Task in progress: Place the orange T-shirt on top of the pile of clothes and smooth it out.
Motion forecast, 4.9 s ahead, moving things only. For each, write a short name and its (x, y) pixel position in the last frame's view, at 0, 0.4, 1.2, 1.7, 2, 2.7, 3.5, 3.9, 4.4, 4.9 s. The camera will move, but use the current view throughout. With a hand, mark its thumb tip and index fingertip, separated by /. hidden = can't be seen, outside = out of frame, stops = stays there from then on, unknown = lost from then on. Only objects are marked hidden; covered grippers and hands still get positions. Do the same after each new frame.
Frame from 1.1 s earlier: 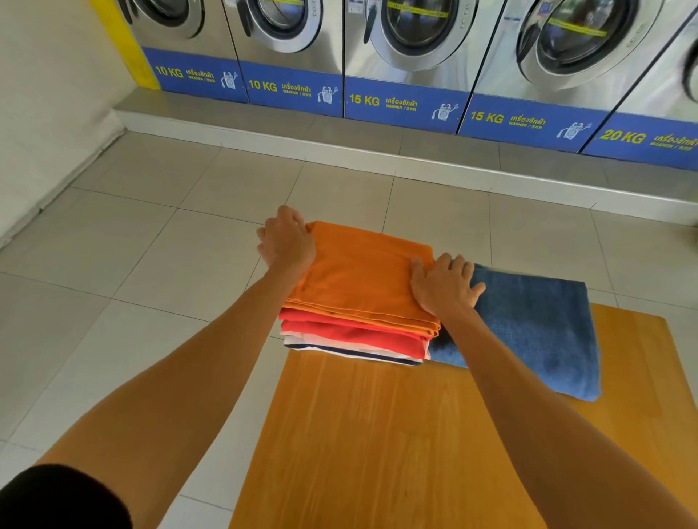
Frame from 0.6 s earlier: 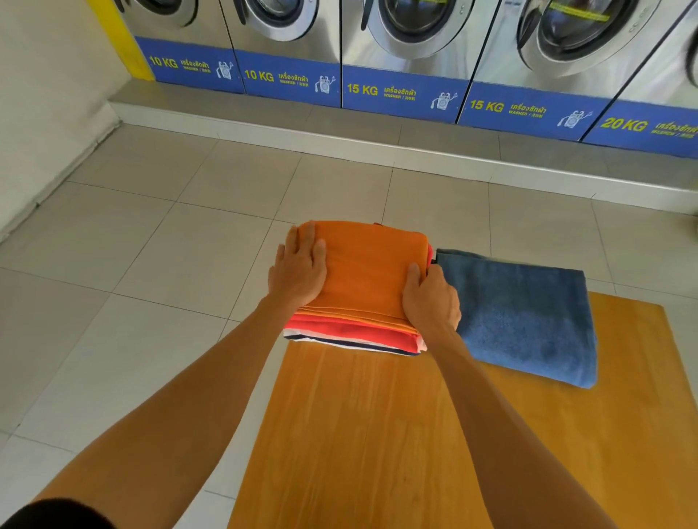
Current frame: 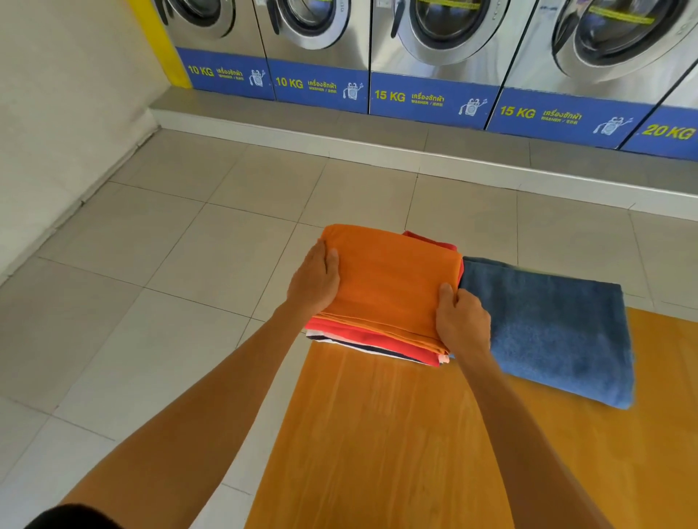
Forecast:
left hand: (334, 248)/(326, 241) (332, 216)/(325, 217) (348, 222)/(336, 223) (339, 216)/(332, 220) (322, 224)/(321, 227) (340, 254)/(321, 266) (369, 248)/(360, 224) (369, 237)/(358, 206) (364, 264)/(343, 231) (358, 261)/(344, 231)
right hand: (449, 281)/(442, 299) (446, 280)/(441, 298) (443, 280)/(440, 298) (444, 280)/(442, 298) (443, 278)/(441, 296) (443, 279)/(442, 298) (449, 277)/(445, 295) (435, 246)/(439, 228) (400, 229)/(411, 212) (411, 249)/(432, 226)

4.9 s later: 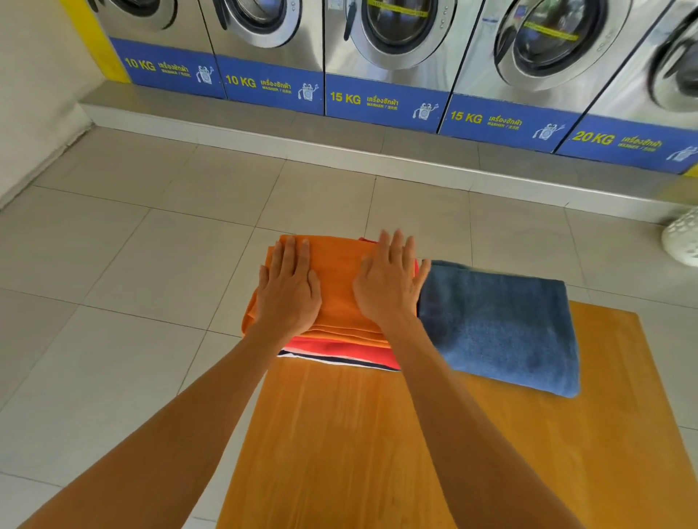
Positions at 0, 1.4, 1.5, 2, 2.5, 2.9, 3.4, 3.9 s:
left hand: (317, 270)/(302, 239) (286, 262)/(269, 250) (289, 261)/(267, 248) (340, 270)/(319, 235) (353, 286)/(320, 236) (356, 290)/(316, 234) (342, 274)/(311, 233) (346, 280)/(309, 234)
right hand: (370, 255)/(391, 231) (373, 278)/(398, 259) (377, 291)/(401, 271) (400, 283)/(410, 297) (391, 274)/(395, 290) (377, 289)/(383, 295) (394, 275)/(392, 282) (402, 259)/(393, 267)

